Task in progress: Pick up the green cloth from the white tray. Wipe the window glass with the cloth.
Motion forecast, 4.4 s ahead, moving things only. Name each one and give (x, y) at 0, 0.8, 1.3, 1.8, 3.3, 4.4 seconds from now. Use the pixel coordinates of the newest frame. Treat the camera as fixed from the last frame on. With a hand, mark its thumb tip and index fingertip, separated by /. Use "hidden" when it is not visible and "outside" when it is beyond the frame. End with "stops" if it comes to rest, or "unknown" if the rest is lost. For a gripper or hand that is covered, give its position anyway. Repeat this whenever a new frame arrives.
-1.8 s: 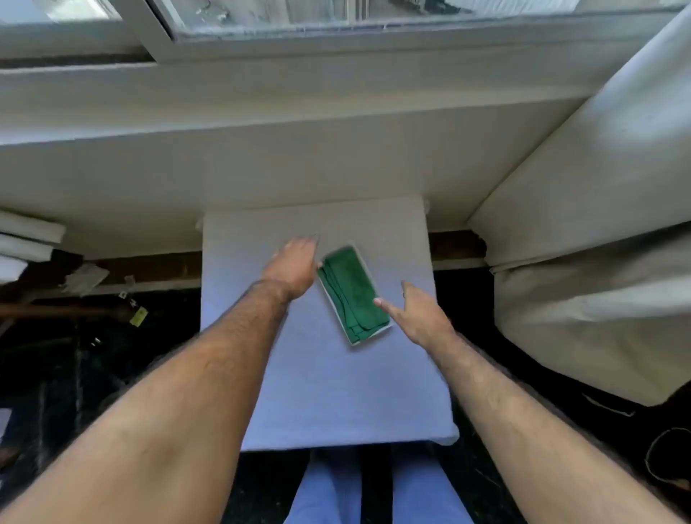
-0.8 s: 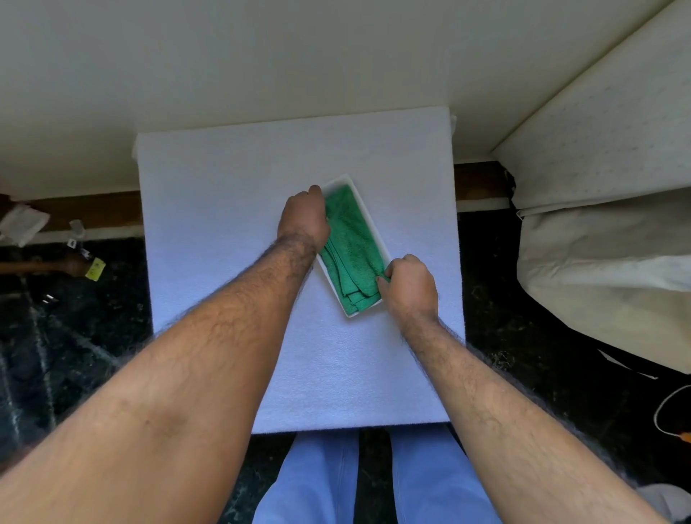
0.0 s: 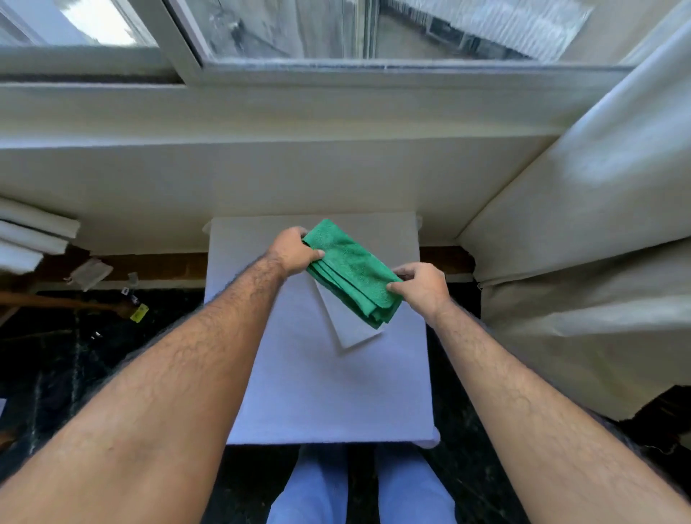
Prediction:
folded green cloth: (352, 273) outside hidden hidden hidden hidden
left hand: (321, 254)/(314, 248) outside unknown
right hand: (389, 290)/(390, 276) outside unknown

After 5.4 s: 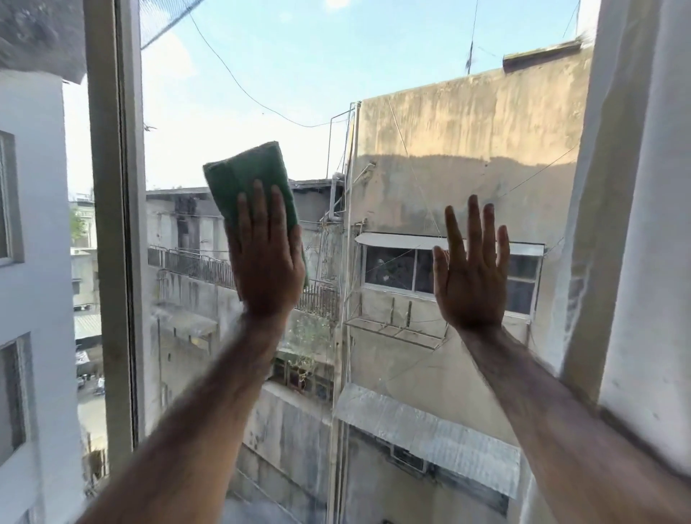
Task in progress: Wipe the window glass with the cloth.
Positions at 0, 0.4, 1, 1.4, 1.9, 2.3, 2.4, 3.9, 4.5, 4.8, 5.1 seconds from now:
folded green cloth: (256, 211) (335, 317) (227, 293) (380, 299) (262, 191) (287, 282) (227, 239) (293, 254) (308, 268) stops
left hand: (293, 222)/(270, 191) (355, 346)/(353, 308) (260, 310)/(238, 279) (404, 333)/(405, 290) (302, 196)/(272, 167) (305, 310)/(301, 273) (253, 262)/(238, 226) (317, 282)/(308, 243) (308, 234)/(305, 225) (311, 235)/(274, 195) (312, 231)/(292, 211)

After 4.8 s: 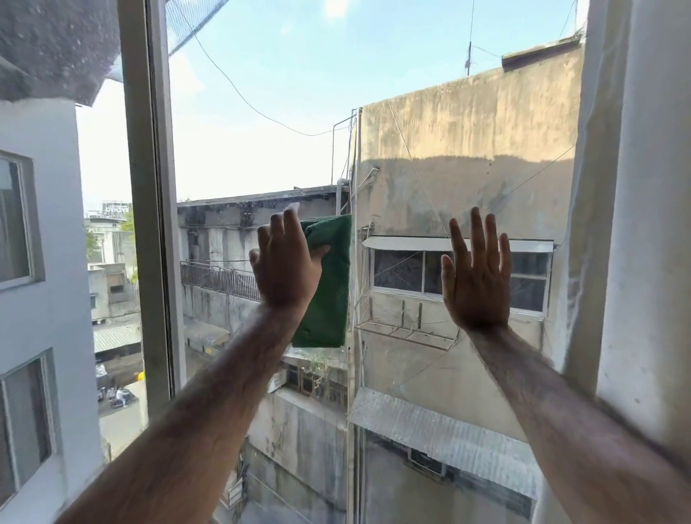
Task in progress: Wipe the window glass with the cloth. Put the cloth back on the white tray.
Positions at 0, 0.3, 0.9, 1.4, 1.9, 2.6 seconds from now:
folded green cloth: (324, 282) (321, 280) (315, 289) (301, 448) outside outside
left hand: (327, 249)/(293, 214) (328, 245)/(309, 228) (275, 251)/(260, 253) (248, 441)/(249, 433) outside outside
right hand: (451, 253)/(462, 216) (447, 258)/(464, 222) (347, 324)/(351, 309) (344, 462)/(346, 450) outside outside

